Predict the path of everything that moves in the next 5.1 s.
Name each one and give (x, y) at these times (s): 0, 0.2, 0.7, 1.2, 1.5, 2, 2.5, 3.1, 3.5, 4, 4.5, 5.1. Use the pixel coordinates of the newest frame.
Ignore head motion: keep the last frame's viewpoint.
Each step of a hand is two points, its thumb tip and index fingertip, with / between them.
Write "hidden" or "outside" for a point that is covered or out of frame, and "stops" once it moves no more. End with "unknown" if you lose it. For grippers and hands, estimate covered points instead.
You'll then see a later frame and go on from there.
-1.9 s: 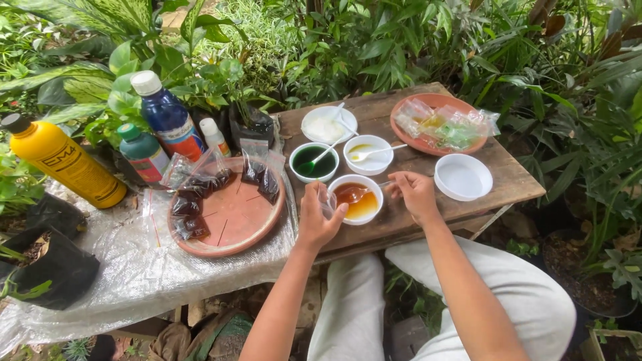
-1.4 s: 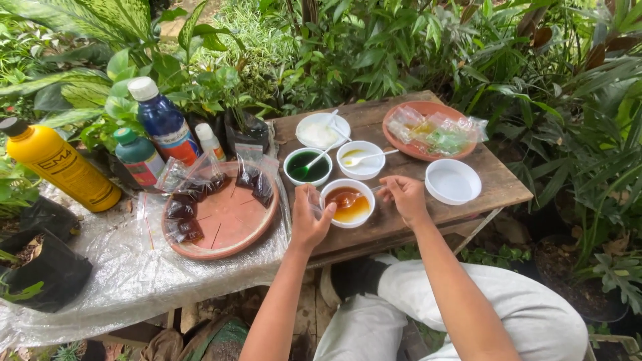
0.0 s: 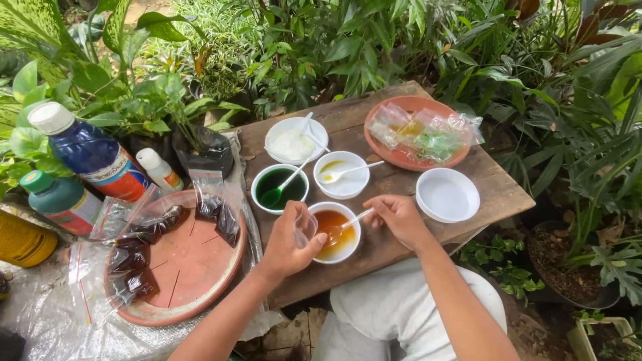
clear plastic spoon: (352, 222) (351, 221) (354, 223) (353, 216) (351, 218) (353, 208) (340, 201) (337, 200) (352, 227) (348, 221) stops
small clear zip bag: (305, 229) (306, 227) (297, 227) (294, 225) (293, 222) (295, 220) (297, 220) (296, 219) (290, 220) stops
left hand: (325, 234)/(312, 217) (324, 233)/(310, 216) (315, 234)/(301, 215) (314, 234)/(295, 207) (312, 230)/(295, 206) (314, 224)/(296, 210) (316, 225)/(297, 213) (317, 223)/(298, 213) (307, 224)/(295, 209) (306, 225)/(294, 211) stops
right hand: (373, 200)/(363, 205) (376, 199)/(367, 206) (380, 200)/(371, 209) (380, 202)/(372, 207) (382, 201)/(374, 207) (390, 191)/(382, 196) (377, 181)/(371, 184) (371, 189)/(366, 188) (377, 201)/(371, 211) (371, 200)/(367, 206) stops

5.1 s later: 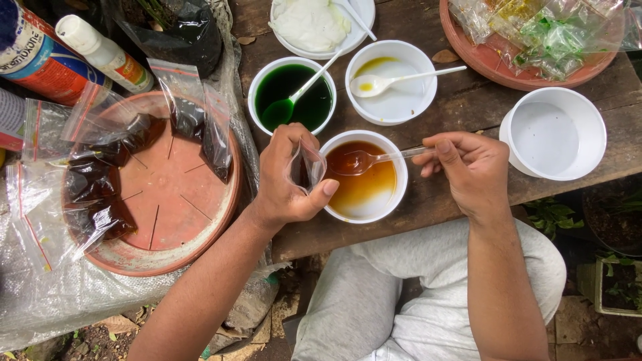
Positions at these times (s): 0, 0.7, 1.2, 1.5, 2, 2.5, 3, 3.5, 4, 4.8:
clear plastic spoon: (391, 156) (401, 153) (386, 175) (366, 187) (387, 171) (399, 178) (389, 156) (396, 154) (406, 160) (355, 194)
small clear zip bag: (306, 167) (310, 167) (318, 168) (313, 168) (310, 167) (303, 169) (305, 168) (307, 168) (317, 169) (324, 172)
left hand: (334, 186)/(315, 150) (340, 181)/(314, 154) (349, 182)/(318, 155) (350, 180)/(319, 157) (344, 180)/(317, 155) (332, 179)/(312, 156) (330, 184)/(312, 152) (336, 182)/(313, 151) (348, 184)/(320, 158) (346, 188)/(326, 160)
right hand: (439, 135)/(426, 141) (471, 150)/(453, 144) (461, 206)/(450, 184) (429, 233)/(420, 211) (460, 208)/(449, 188) (439, 149)/(425, 156) (430, 137)/(419, 143) (452, 136)/(438, 141) (500, 151)/(476, 148) (399, 240)/(391, 220)

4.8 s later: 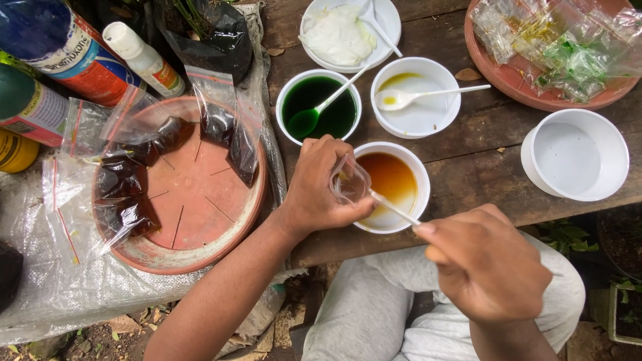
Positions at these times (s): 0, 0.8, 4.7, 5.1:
clear plastic spoon: (385, 203) (438, 196) stops
small clear zip bag: (349, 180) (322, 180) (429, 290) (355, 258)
left hand: (370, 197)/(352, 169) (351, 197)/(325, 165) outside (399, 306)/(343, 223)
right hand: (429, 249)/(419, 229) (465, 185)/(466, 179) (410, 291)/(414, 291) (344, 261)/(339, 262)

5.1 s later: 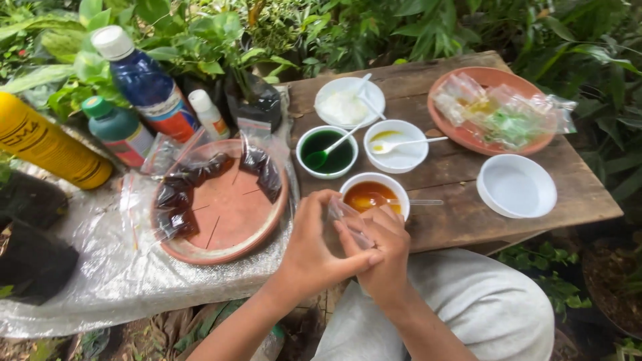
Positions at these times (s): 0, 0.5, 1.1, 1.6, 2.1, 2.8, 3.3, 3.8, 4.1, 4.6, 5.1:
clear plastic spoon: (409, 202) (409, 202) (401, 201) (399, 203) (405, 198) (401, 192) (401, 185) (380, 186) (351, 182) (334, 177) hidden
small clear zip bag: (348, 223) (329, 211) (326, 192) (329, 183) (329, 185) (338, 188) (341, 187) (341, 191) (339, 189) (335, 190) (331, 195)
left hand: (377, 254)/(341, 203) (363, 235)/(326, 204) (348, 204)/(328, 181) (355, 198)/(331, 171) (351, 198)/(334, 176) (358, 204)/(334, 173) (362, 201)/(337, 178) (362, 206)/(338, 182) (359, 200)/(340, 180) (357, 197)/(338, 174) (350, 195)/(333, 178)
right hand: (341, 222)/(338, 224) (343, 251)/(342, 218) (417, 206)/(417, 194) (426, 203)/(422, 198) (422, 199)/(421, 194) (428, 196)/(428, 191) (440, 190)/(441, 186) (403, 188)/(405, 180) (356, 180)/(356, 180) (336, 170)/(329, 172) (343, 173)/(345, 180)

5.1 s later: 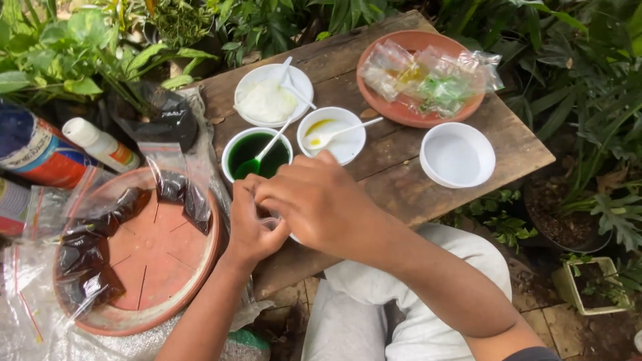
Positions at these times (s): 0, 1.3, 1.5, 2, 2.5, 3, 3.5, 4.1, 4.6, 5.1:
clear plastic spoon: hidden (337, 196) (342, 190) (345, 189) (344, 181) (321, 194) (312, 200) (303, 207) (299, 215) (298, 226)
small clear zip bag: (267, 217) (258, 206) (256, 207) (265, 210) (270, 209) (273, 204) (273, 205) (272, 206) stops
right hand: (266, 200)/(269, 209) (370, 181)/(366, 179) (373, 179)/(368, 177) (374, 179)/(368, 178) (384, 174)/(377, 173) (367, 192)/(364, 187) (358, 206)/(358, 199) (353, 217)/(350, 211) (347, 226)/(342, 228) (338, 244)/(332, 248)

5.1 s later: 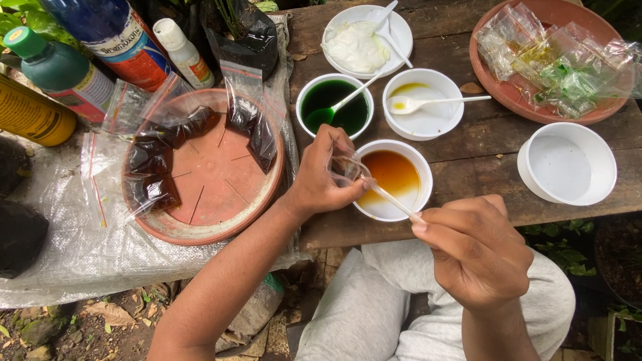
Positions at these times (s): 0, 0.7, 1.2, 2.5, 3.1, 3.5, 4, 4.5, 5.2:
clear plastic spoon: (383, 193) (431, 155) (412, 185) (418, 167) (387, 178) (401, 179) (417, 185) (422, 171) (424, 160)
left hand: (373, 180)/(343, 152) (368, 175)/(340, 151) (366, 180)/(342, 150) (372, 179)/(343, 153) (373, 180)/(344, 153) (371, 176)/(343, 153) (363, 179)/(339, 152) (362, 166)/(335, 147) (367, 161)/(341, 148)
right hand: (426, 226)/(417, 228) (491, 181)/(484, 168) (454, 172)/(445, 173) (477, 183)/(469, 173) (443, 209)/(436, 203) (456, 213)/(451, 200) (458, 172)/(446, 174) (459, 168)/(451, 165) (478, 171)/(472, 164)

